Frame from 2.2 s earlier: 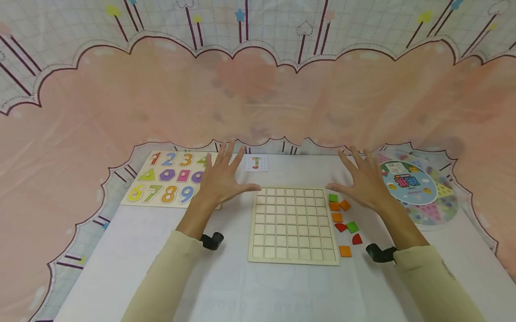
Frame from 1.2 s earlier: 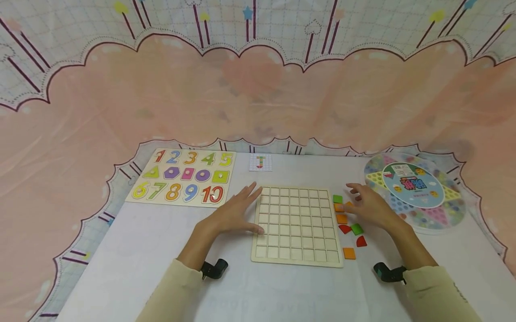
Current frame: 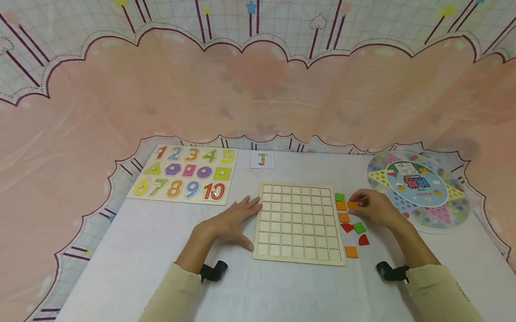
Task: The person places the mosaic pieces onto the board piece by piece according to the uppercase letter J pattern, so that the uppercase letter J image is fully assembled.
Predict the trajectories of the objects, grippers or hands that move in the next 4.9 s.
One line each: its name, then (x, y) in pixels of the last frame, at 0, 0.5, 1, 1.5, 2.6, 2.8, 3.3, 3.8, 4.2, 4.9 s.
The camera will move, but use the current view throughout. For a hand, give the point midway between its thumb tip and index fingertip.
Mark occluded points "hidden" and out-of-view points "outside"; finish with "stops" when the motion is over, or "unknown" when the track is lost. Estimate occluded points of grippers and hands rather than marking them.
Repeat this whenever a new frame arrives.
orange square tile: (352, 205) (354, 205) (353, 202) (333, 191) (286, 195) stops
right hand: (343, 206) (343, 208) (344, 204) (326, 194) (280, 198) (279, 199) (279, 200) (280, 200) (280, 198) (317, 185)

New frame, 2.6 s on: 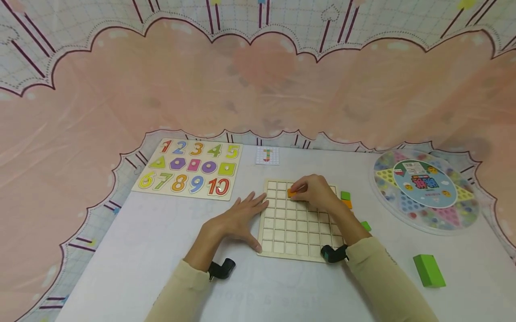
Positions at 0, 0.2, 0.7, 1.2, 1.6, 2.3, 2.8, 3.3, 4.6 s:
right hand: (285, 196) (284, 196) (284, 197) (285, 197) (285, 195) (323, 182) (339, 188) (336, 194) (337, 198)

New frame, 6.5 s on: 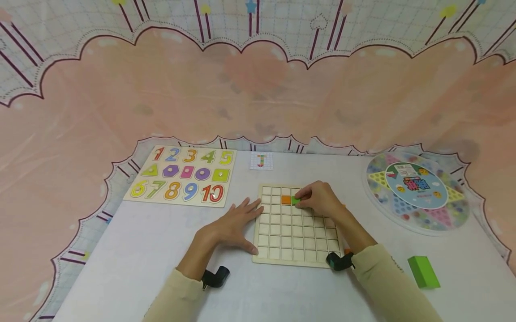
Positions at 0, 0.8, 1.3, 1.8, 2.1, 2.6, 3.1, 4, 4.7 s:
orange square tile: (341, 208) (341, 208) (341, 208) (341, 208) (341, 208) (341, 208) (341, 208) (343, 210) (330, 198)
right hand: (290, 202) (290, 203) (290, 202) (309, 187) (325, 190) (332, 207) (333, 208) (332, 211) (322, 198)

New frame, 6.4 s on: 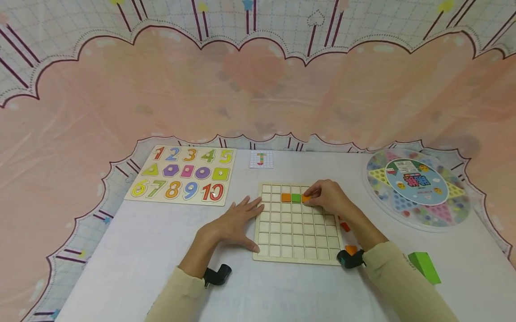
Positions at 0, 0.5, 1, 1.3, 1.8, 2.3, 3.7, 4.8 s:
orange square tile: (344, 216) (344, 216) (344, 216) (344, 216) (344, 216) (343, 215) (341, 206) (297, 205)
right hand: (299, 200) (299, 200) (309, 190) (324, 196) (334, 209) (333, 215) (332, 206) (289, 207)

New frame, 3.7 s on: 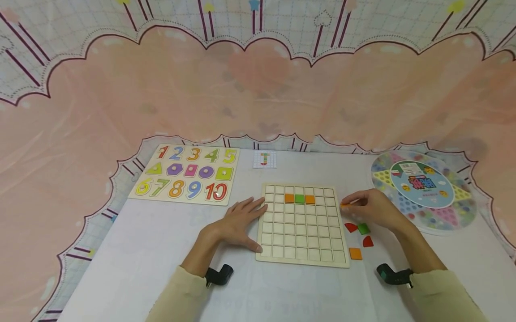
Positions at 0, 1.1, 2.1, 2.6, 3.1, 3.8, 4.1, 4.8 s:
orange square tile: (345, 207) (300, 206) stops
right hand: (336, 208) (293, 208) (292, 211) (291, 211) (292, 212) (309, 202) (328, 204) (350, 220)

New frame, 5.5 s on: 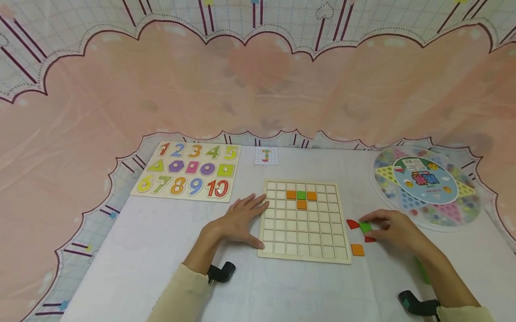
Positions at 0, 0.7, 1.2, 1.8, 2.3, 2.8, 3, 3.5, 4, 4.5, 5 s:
green square tile: (365, 227) (367, 228) (354, 217) (321, 214) (305, 209) (302, 215) stops
right hand: (356, 229) (356, 231) (342, 220) (312, 215) (297, 211) (295, 218) (296, 218) (295, 218) (300, 216) (335, 212) (350, 235)

